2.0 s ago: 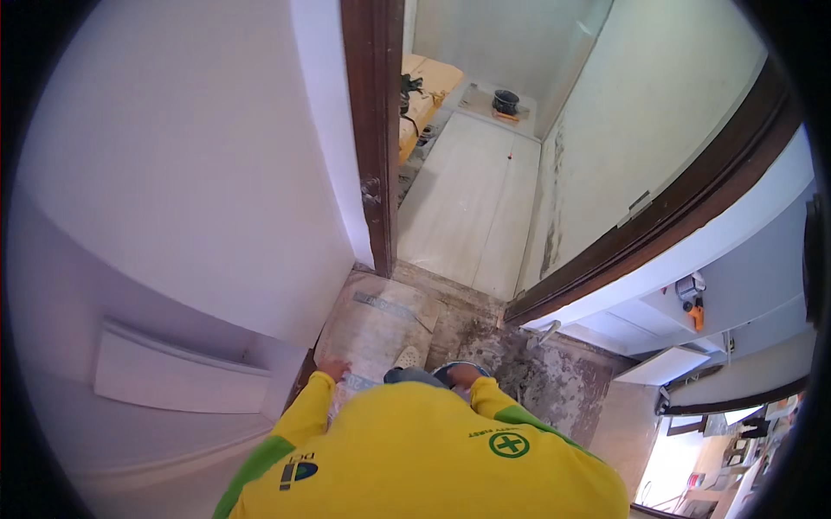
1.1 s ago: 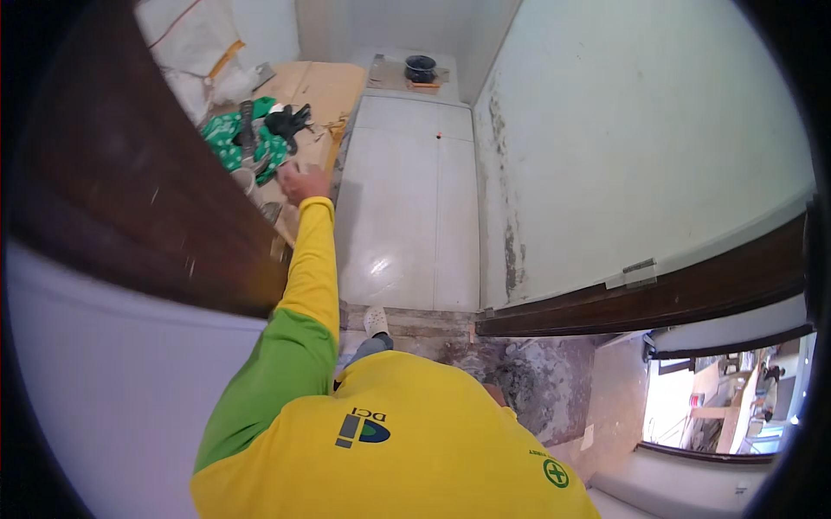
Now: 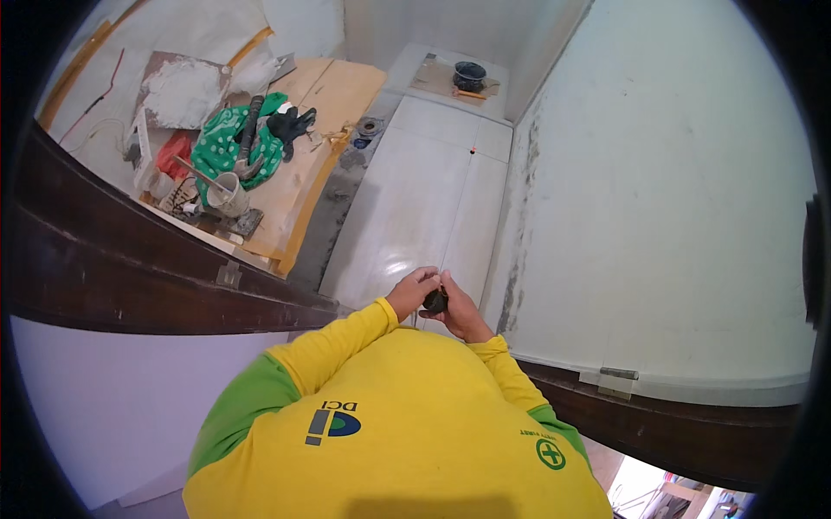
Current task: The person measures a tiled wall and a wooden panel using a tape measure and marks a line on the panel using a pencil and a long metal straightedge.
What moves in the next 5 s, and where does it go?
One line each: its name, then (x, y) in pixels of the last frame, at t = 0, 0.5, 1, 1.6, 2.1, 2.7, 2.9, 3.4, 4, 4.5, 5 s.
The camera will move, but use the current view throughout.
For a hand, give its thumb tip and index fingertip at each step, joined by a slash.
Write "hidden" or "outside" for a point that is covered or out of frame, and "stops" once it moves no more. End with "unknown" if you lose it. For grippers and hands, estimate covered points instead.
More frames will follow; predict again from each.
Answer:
black tape measure: (435, 301) (442, 327) (473, 359) (410, 303) (392, 315) (404, 349) (467, 420) (455, 417) (419, 370) (408, 346) (411, 341)
left hand: (440, 277)/(438, 266) (438, 320)/(435, 313) (430, 279)/(428, 275) (372, 217)/(363, 218) (349, 229)/(349, 238) (391, 310)/(389, 321) (377, 312)/(376, 324) (375, 340)/(376, 349) (420, 357)/(417, 366) (420, 339)/(420, 345) (421, 336)/(424, 340)
right hand: (448, 273)/(427, 277) (433, 331)/(444, 306) (469, 363)/(478, 356) (518, 497)/(519, 494) outside (477, 438)/(478, 437) (462, 426)/(462, 425) (452, 419)/(452, 418) (419, 370)/(419, 372) (410, 347)/(409, 343) (411, 344)/(412, 336)

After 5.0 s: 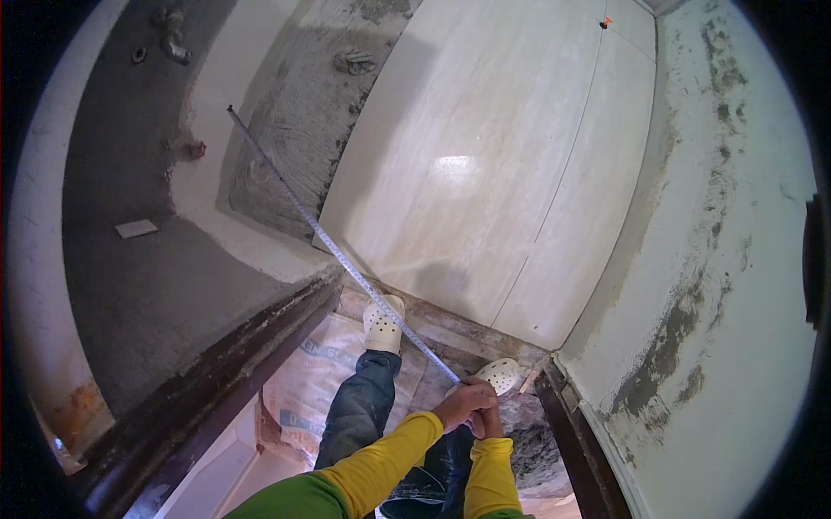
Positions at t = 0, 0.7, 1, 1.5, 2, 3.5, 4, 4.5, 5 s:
black tape measure: (467, 393) (489, 351) (514, 307) (524, 228) (515, 219) (523, 221) stops
left hand: (491, 395)/(493, 399) (523, 369)/(529, 363) (511, 310)/(519, 296) (470, 289)/(473, 257) (479, 328)/(485, 299) (470, 347)/(473, 325) (472, 348)/(474, 329) stops
right hand: (467, 395)/(471, 379) (485, 351)/(488, 344) (501, 290)/(503, 287) (514, 217)/(516, 218) (502, 205)/(507, 212) (509, 209)/(513, 214) stops

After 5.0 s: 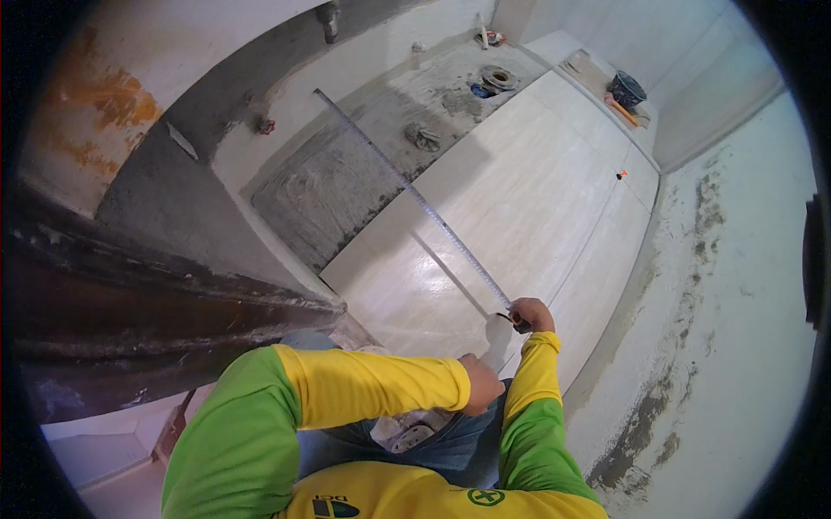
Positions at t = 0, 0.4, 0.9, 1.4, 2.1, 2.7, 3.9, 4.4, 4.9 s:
black tape measure: (521, 320) (514, 332) (504, 348) (495, 347) (478, 362) stops
left hand: (478, 409)/(483, 391) (478, 408)/(483, 395) (481, 407)/(487, 395) (482, 405)/(485, 390) (478, 390)/(472, 373) (481, 404)/(481, 392) (473, 444)/(469, 430) stops
right hand: (509, 307)/(511, 314) (504, 319)/(506, 326) (491, 339)/(492, 344) (483, 339)/(484, 344) (469, 366)/(472, 368) (470, 364)/(471, 364) stops

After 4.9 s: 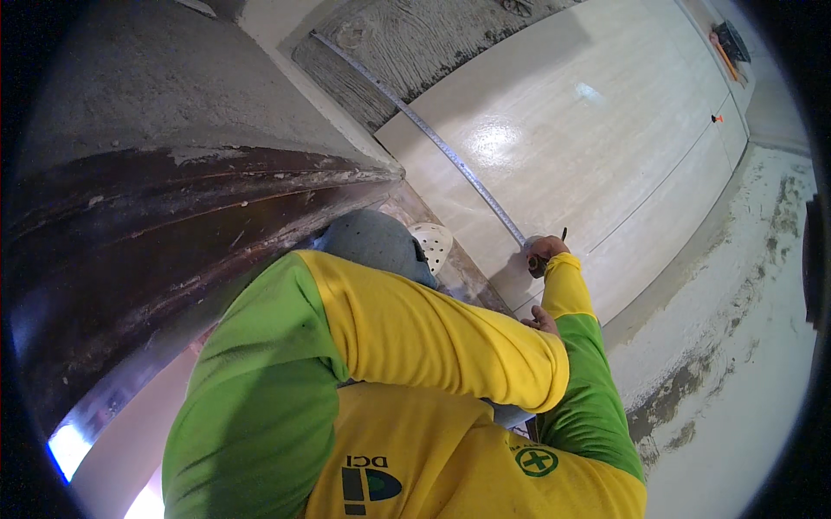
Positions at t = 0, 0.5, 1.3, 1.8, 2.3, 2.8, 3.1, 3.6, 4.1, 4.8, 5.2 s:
black tape measure: (536, 263) (536, 264) (531, 268) (525, 276) (515, 266) (517, 266) (517, 267) (516, 268) (514, 272) (509, 274) (508, 275)
left hand: (524, 364)/(522, 343) (518, 363)/(518, 343) (519, 369)/(517, 351) (533, 356)/(534, 336) (624, 347)/(635, 317) (613, 346)/(620, 316) (617, 347)/(625, 316) (620, 348)/(627, 320) (625, 339)/(628, 313) stops
right hand: (527, 253)/(530, 255) (526, 249)/(529, 256) (525, 257)/(527, 262) (523, 272)/(525, 267) (517, 253)/(521, 256) (521, 254)/(524, 259) (522, 255)/(524, 257) (518, 251)/(516, 251) (511, 256)/(510, 256) stops

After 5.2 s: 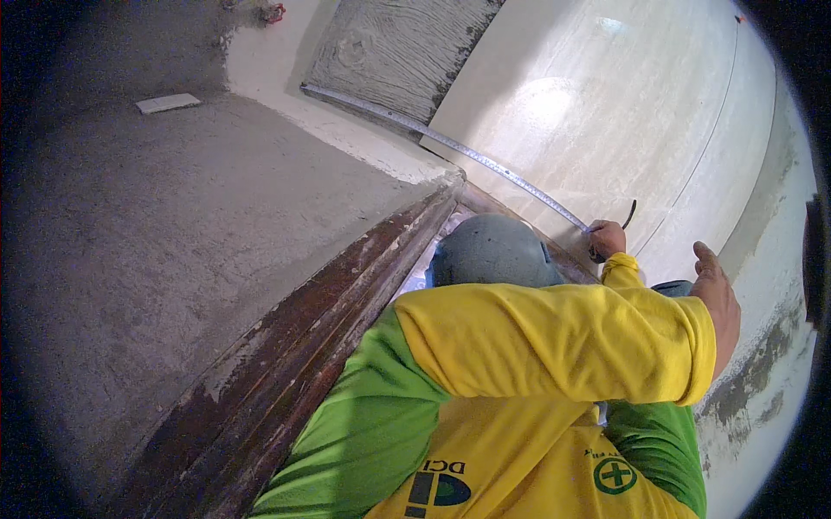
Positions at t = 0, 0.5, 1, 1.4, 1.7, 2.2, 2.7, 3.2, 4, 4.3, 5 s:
black tape measure: (596, 248) (594, 249) (592, 249) (593, 249) (596, 248) (612, 233) (623, 224) (626, 202) stops
left hand: (715, 334)/(719, 299) (714, 331)/(717, 297) (714, 327)/(716, 294) (715, 323)/(717, 290) (718, 321)/(717, 289) (715, 326)/(718, 289) (715, 319)/(715, 285) (711, 313)/(710, 281) stops
right hand: (593, 231)/(589, 230) (588, 233)/(587, 233) (588, 232)/(588, 230) (588, 232)/(588, 231) (591, 231)/(590, 230) (608, 217)/(608, 216) (616, 205)/(619, 206) (621, 182)/(624, 182) stops

